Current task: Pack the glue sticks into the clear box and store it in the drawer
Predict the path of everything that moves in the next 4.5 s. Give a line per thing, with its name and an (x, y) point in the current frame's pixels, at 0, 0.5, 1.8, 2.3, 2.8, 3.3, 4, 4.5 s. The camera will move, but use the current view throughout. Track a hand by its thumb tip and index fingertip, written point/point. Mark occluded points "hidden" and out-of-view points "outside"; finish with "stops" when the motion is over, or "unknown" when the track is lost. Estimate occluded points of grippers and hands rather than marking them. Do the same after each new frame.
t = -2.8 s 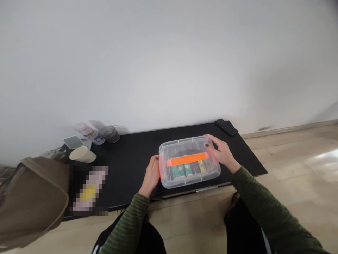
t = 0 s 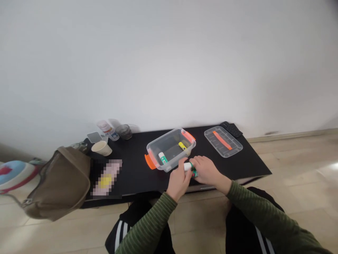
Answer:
clear plastic box with orange latches: (171, 150) (171, 150) (169, 148) (174, 157) (174, 157) (168, 155) (174, 154) (174, 154)
green and white glue stick: (163, 159) (163, 159) hidden (164, 170) (176, 163) (187, 155) (206, 174) (213, 170)
green and white glue stick: (193, 172) (201, 168) hidden (211, 155) stops
green and white glue stick: (191, 166) (201, 161) (214, 153) stops
yellow glue stick: (183, 146) (183, 146) (183, 146) (184, 146) (185, 146) (186, 146) (202, 166) (207, 163)
left hand: (189, 169)/(187, 160) (190, 159)/(190, 162) (178, 159)/(177, 154) (183, 176)/(183, 171) (183, 176)/(181, 179) (178, 171)/(179, 163) (201, 167)/(201, 162) (207, 165)/(205, 165)
right hand: (193, 172)/(190, 164) (205, 166)/(204, 161) (195, 148)/(191, 144) unknown

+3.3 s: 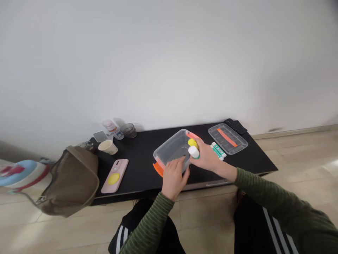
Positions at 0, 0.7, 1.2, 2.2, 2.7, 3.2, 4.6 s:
green and white glue stick: (194, 152) (213, 170) (219, 167) (215, 156) (215, 156) (215, 156) (212, 156)
yellow glue stick: (192, 143) (209, 162) (214, 160) (215, 143) (216, 145) hidden (221, 148)
left hand: (186, 168)/(186, 160) (209, 163)/(208, 159) (213, 161)/(212, 161) (210, 161)/(204, 156) (209, 163)/(204, 158) (202, 162)/(200, 156) (202, 154)/(201, 172)
right hand: (190, 157)/(189, 143) (212, 167)/(209, 161) (217, 169)/(214, 160) (211, 147)/(216, 140) (211, 152)/(217, 144) (215, 149)/(213, 146) (216, 149)/(221, 169)

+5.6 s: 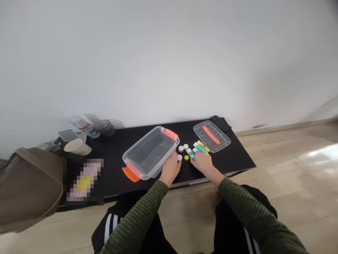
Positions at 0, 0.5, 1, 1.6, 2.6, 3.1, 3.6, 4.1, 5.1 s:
green and white glue stick: (191, 155) (190, 161) (190, 160) (190, 161) (193, 157) stops
yellow glue stick: (204, 147) (204, 147) (204, 147) (204, 147) (204, 147) (201, 144) (201, 145) (200, 142) (193, 157)
white glue cap: (180, 157) (178, 153) (177, 154) (179, 155) (190, 153) stops
left hand: (180, 160)/(179, 159) (178, 153)/(180, 152) (178, 154)/(180, 152) (181, 156)/(183, 154) (186, 161)/(188, 157) (184, 160)/(186, 157) (188, 164)/(188, 161) (185, 154)/(184, 154) (185, 156)/(184, 156)
right hand: (191, 158)/(196, 157) (191, 164)/(193, 161) (190, 164)/(191, 159) (190, 164)/(188, 158) (192, 162)/(195, 156) (203, 145)/(203, 146) (204, 147)/(204, 148) (202, 147)/(202, 145) (194, 162)/(190, 157)

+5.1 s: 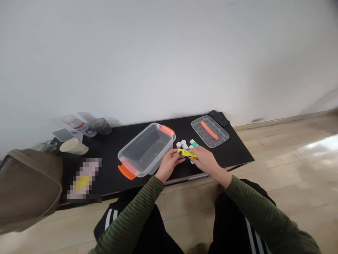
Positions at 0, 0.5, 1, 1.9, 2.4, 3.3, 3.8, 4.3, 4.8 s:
green and white glue stick: (194, 144) (194, 144) (194, 144) (194, 144) (195, 144) (190, 152) (191, 156) (191, 157) (195, 163)
yellow glue stick: (189, 154) (192, 156) (201, 141) (201, 139) (202, 142) stops
yellow glue cap: (180, 151) (183, 152) (195, 139) (198, 139) stops
white glue cap: (178, 145) (178, 145) (180, 144) (179, 150) (180, 155) (178, 151) (182, 154) (182, 155) (185, 157)
left hand: (182, 153)/(182, 152) (185, 154)/(185, 153) (182, 149)/(183, 142) (179, 153)/(179, 151) (180, 159)/(180, 155) (178, 151)/(178, 151) (181, 154)/(182, 151) (181, 156)/(182, 151) (185, 160)/(186, 154)
right hand: (192, 158)/(187, 153) (193, 160)/(190, 157) (203, 145)/(202, 143) (202, 143)/(201, 143) (196, 147)/(198, 147) (192, 155)/(191, 152) (193, 159)/(190, 153) (193, 159)/(189, 154) (193, 161)/(191, 162)

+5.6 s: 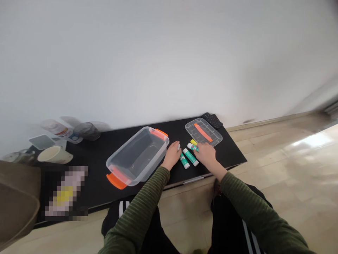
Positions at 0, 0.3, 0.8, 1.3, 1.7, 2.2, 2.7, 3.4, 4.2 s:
green and white glue stick: (191, 157) (191, 157) (190, 154) (190, 154) (190, 157) (188, 162) (190, 161) (191, 162) (186, 189)
white glue cap: (178, 145) (178, 146) (177, 144) (179, 145) (175, 148) (177, 152) (177, 152) (178, 153) (177, 159)
left hand: (182, 151)/(183, 143) (181, 149)/(182, 143) (178, 146)/(179, 141) (181, 148)/(181, 143) (173, 148)/(174, 146) (175, 151)/(175, 148) (175, 153)/(176, 149) (177, 154)/(177, 150) (147, 163)/(143, 150)
right hand: (196, 150)/(198, 148) (194, 151)/(195, 148) (190, 160)/(191, 156) (190, 159)/(192, 158) (191, 159)/(192, 157) (189, 160)/(187, 156) (190, 158)/(186, 152) (189, 158)/(186, 153) (189, 163)/(189, 166)

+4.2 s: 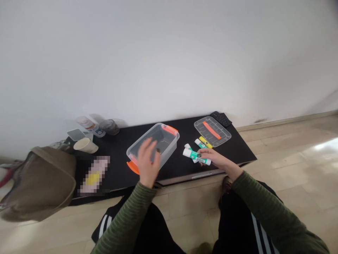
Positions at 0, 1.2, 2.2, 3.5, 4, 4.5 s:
clear plastic box with orange latches: (153, 148) (166, 154) (168, 155) (167, 155) (169, 156) (170, 155)
green and white glue stick: (191, 152) (191, 152) (194, 155) (164, 148) (160, 167) (162, 168)
green and white glue stick: (196, 157) (156, 168) (160, 170) (160, 170) (158, 174) (159, 174)
white glue cap: (187, 146) hidden hidden (155, 145) (154, 165) (156, 165)
white glue cap: (186, 152) (151, 168) (153, 167) (153, 168) hidden hidden
left hand: (160, 154)/(157, 142) (146, 162)/(145, 152) (147, 161)/(147, 151) stops
right hand: (197, 156)/(197, 159) (156, 171)/(159, 165) (197, 158)/(197, 152) (170, 157)/(172, 153) (166, 175)/(171, 170) (166, 174)/(170, 171)

